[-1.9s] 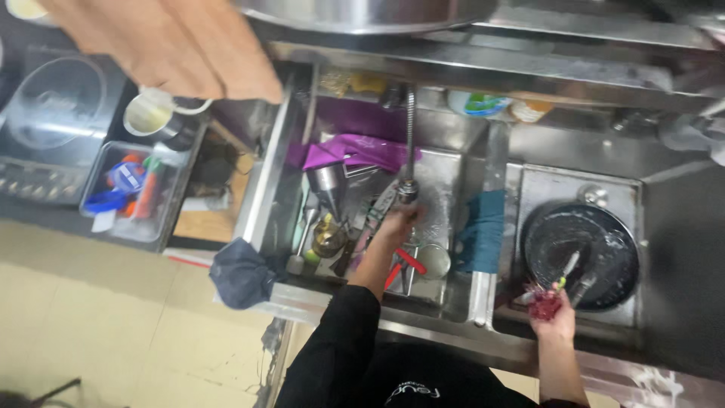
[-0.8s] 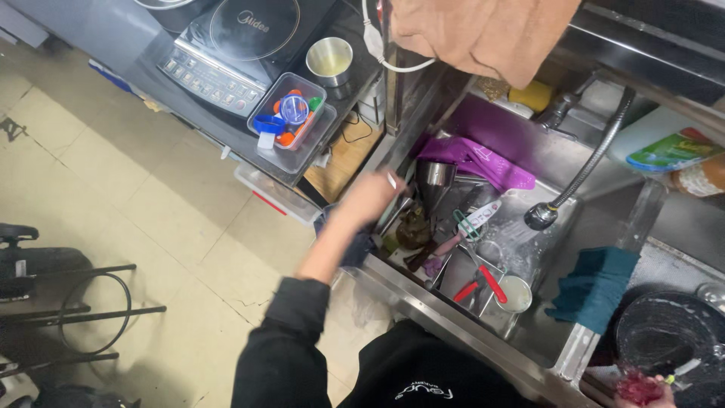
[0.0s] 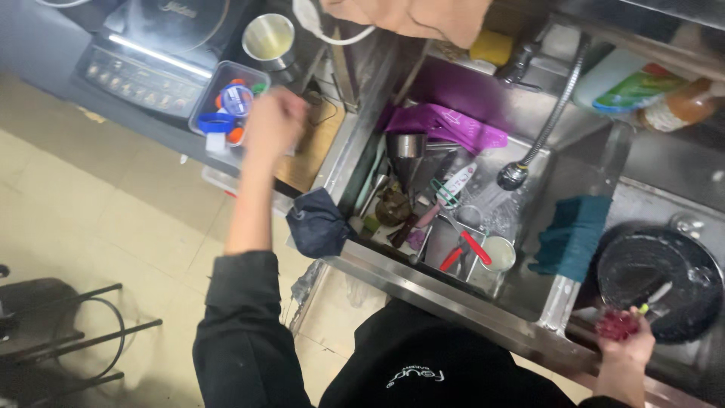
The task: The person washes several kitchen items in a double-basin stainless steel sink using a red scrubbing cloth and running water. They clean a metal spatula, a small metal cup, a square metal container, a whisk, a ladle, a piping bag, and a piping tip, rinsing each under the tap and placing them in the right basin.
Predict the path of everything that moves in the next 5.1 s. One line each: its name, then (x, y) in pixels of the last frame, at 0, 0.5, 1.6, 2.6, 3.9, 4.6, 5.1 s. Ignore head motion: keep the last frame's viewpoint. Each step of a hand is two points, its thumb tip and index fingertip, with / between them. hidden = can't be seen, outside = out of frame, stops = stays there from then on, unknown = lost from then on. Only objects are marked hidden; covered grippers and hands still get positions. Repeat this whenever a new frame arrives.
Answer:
red scrubbing cloth: (616, 326) (596, 336) (544, 329) (572, 341) (555, 253) (597, 278) (594, 294)
small spatula with yellow-green handle: (654, 299) (629, 291) (541, 275) (580, 311) hidden hidden (547, 281)
long red-handled knife: (468, 240) (468, 240) (468, 240) (468, 240) (574, 242) (631, 251) (626, 253)
left hand: (294, 110)/(296, 108) (386, 211)/(384, 208) (404, 225)/(400, 220) (403, 224)/(400, 221) (530, 260)/(531, 266) (575, 268)/(579, 261) (566, 292)/(557, 290)
right hand: (641, 303)/(637, 297) (623, 310)/(614, 306) (559, 300)/(550, 305) (589, 313)/(579, 312) (557, 250)/(558, 240) (617, 270)/(603, 261) (593, 281)/(592, 277)

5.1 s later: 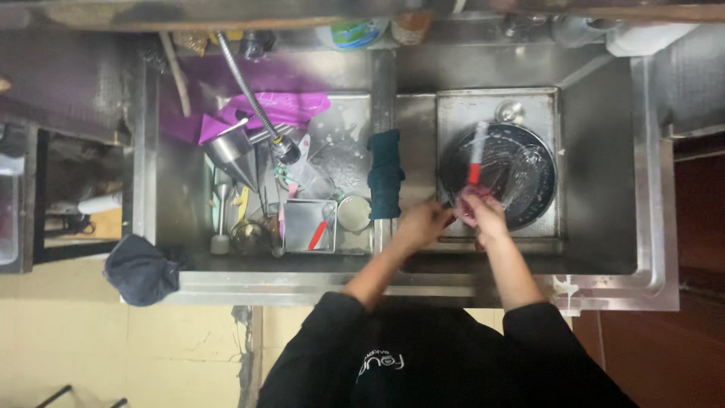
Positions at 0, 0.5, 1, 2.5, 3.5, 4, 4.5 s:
red scrubbing cloth: (472, 204) (495, 216) (393, 175) (419, 205) (479, 219) (441, 181) (375, 165)
small spatula with yellow-green handle: (444, 206) (423, 203) stops
long red-handled knife: (476, 159) (492, 194) (497, 175) stops
short red-handled knife: (318, 233) (316, 199) (313, 165) (403, 165) (471, 198) (471, 185) (471, 185)
short metal spoon: (328, 214) (328, 214) (328, 214) (328, 214) (340, 218) (329, 190) (341, 181)
left hand: (445, 214)/(442, 215) (334, 222)/(328, 227) (317, 176)/(323, 176) (406, 207)/(410, 207) (354, 227)/(352, 233) (332, 200)/(332, 204) (353, 183)/(357, 174)
right hand: (467, 193)/(466, 190) (494, 196)/(492, 199) (399, 170)/(395, 161) (408, 196)/(407, 189) (479, 209)/(476, 205) (449, 184)/(438, 164) (382, 181)/(374, 151)

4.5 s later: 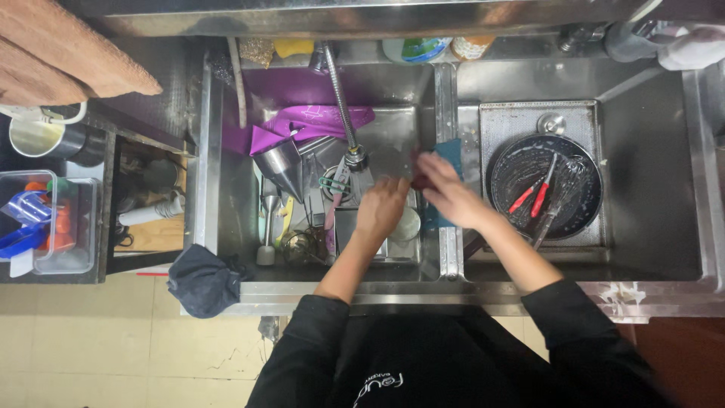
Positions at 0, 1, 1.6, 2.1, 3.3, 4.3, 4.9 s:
red scrubbing cloth: (423, 176) (419, 188) (437, 214) (533, 245) (405, 195) (410, 186) (414, 172)
short metal spoon: (384, 192) (428, 164) (409, 197) (522, 220) (528, 206) stops
flat square metal scraper: (348, 230) (348, 230) (348, 230) (348, 230) (417, 171) (431, 172) (444, 171)
left hand: (397, 194)/(402, 184) (413, 201)/(413, 196) (392, 181)/(392, 186) (335, 236)/(330, 231) (392, 183)/(415, 174) (393, 178)/(431, 170) (430, 205)/(431, 180)
right hand: (428, 192)/(422, 161) (421, 185)/(419, 182) (439, 218)/(437, 214) (530, 222)/(526, 227) (413, 199)/(410, 174) (423, 182)/(413, 162) (423, 189)/(405, 170)

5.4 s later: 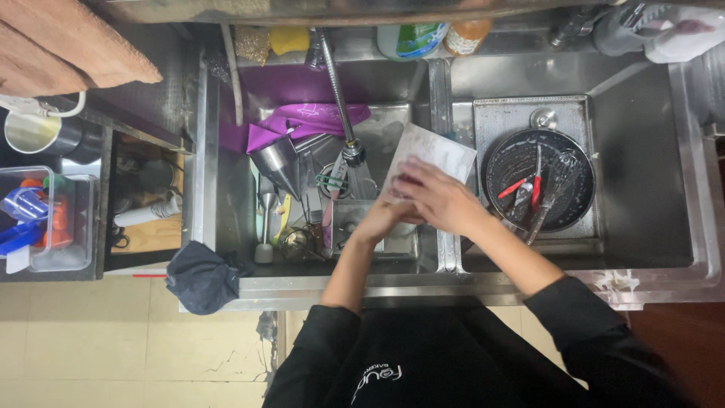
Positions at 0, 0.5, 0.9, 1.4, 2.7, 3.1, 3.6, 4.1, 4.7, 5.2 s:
red scrubbing cloth: (407, 177) (466, 170) (410, 201) (438, 152) (537, 232) (530, 226) (430, 192) (449, 176) (453, 189) (441, 190)
flat square metal scraper: (433, 165) (415, 169) (413, 166) (429, 198) (548, 206) (522, 206) stops
double-ended metal measuring spoon: (351, 239) (351, 239) (351, 239) (351, 239) (361, 236) (363, 224) (404, 208) (422, 195) (445, 181) (431, 166)
left hand: (416, 206)/(422, 197) (407, 185)/(392, 165) (381, 174)/(418, 165) (392, 175)/(426, 171) (361, 233)/(358, 232) (362, 228)/(353, 230) (398, 217)/(393, 216) (417, 209)/(413, 209) (433, 205)/(438, 215) (419, 191)/(415, 190)
right hand: (421, 191)/(409, 170) (447, 173)/(450, 165) (411, 207)/(407, 177) (419, 176)/(419, 152) (545, 196)/(529, 213) (543, 191)/(513, 210) (429, 199)/(417, 180) (446, 173)/(438, 161) (448, 174)/(445, 164) (426, 195)/(422, 194)

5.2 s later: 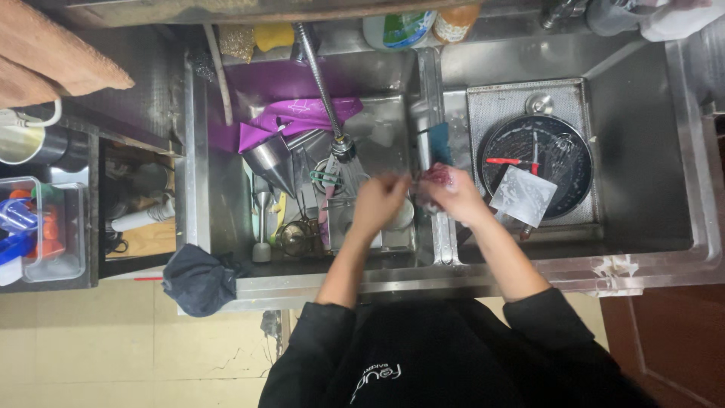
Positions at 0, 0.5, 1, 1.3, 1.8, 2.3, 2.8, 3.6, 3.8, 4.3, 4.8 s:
red scrubbing cloth: (436, 181) (428, 209) (474, 168) (540, 177) (542, 205) (480, 184) (403, 206) (426, 210) (445, 218) (457, 232) (500, 229)
flat square metal scraper: (523, 196) (523, 196) (523, 196) (512, 194) (535, 178) (526, 166) stops
double-ended metal measuring spoon: (425, 159) (392, 175) (443, 191) (501, 187) (503, 191) (505, 195) stops
small metal cylindrical nozzle: hidden hidden hidden hidden hidden (365, 214) (384, 215) (420, 218) (440, 225) (449, 236) hidden
left hand: (414, 183)/(411, 183) (397, 173)/(397, 171) (427, 203)/(435, 194) (401, 223)/(404, 220) (361, 243)/(360, 235) (365, 208)/(361, 203) (398, 206)/(408, 202) (416, 200)/(419, 200) (432, 223)/(424, 212) (440, 248)/(439, 225) (347, 217)/(340, 213)
right hand: (421, 188)/(418, 187) (426, 224)/(421, 217) (473, 155)/(472, 152) (521, 165)/(526, 160) (551, 183)/(550, 188) (477, 189)/(471, 168) (420, 221)/(401, 195) (435, 218)/(427, 200) (436, 222)/(425, 202) (448, 227)/(444, 221) (492, 220)/(494, 220)

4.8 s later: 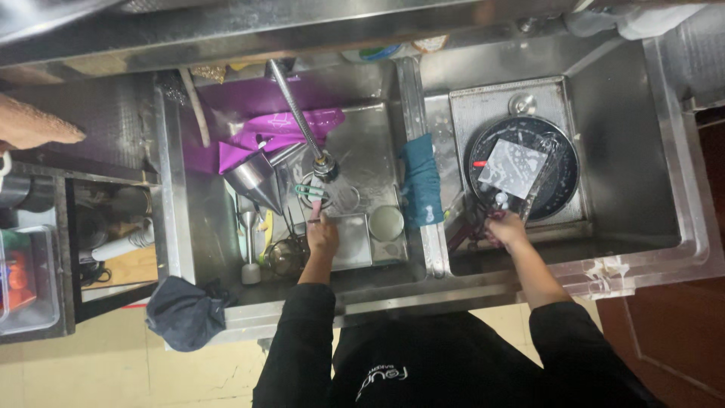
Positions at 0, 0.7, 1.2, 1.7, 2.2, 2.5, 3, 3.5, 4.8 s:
red scrubbing cloth: (492, 229) (483, 220) (443, 190) (434, 193) (471, 220) (509, 214) (507, 224) (459, 190) (393, 211)
thin metal rod: (317, 221) hidden hidden (434, 207) (456, 218) hidden hidden hidden hidden
small round metal cup: (386, 222) (386, 222) (386, 222) (386, 222) (386, 222) (388, 222) (393, 239) (368, 188) (390, 214)
left hand: (337, 226)/(330, 222) (325, 224)/(323, 220) (375, 226)/(376, 213) (424, 218)/(424, 226) (445, 233)/(445, 238) (387, 216)/(387, 204) (386, 215)/(386, 213) (367, 200)/(363, 176) (370, 192)/(399, 196)
right hand: (483, 221)/(485, 221) (479, 211)/(477, 208) (457, 176)/(441, 172) (434, 198)/(432, 193) (475, 205)/(467, 206) (500, 202)/(499, 201) (499, 218)/(501, 211) (456, 200)/(470, 189) (401, 229)/(397, 225)

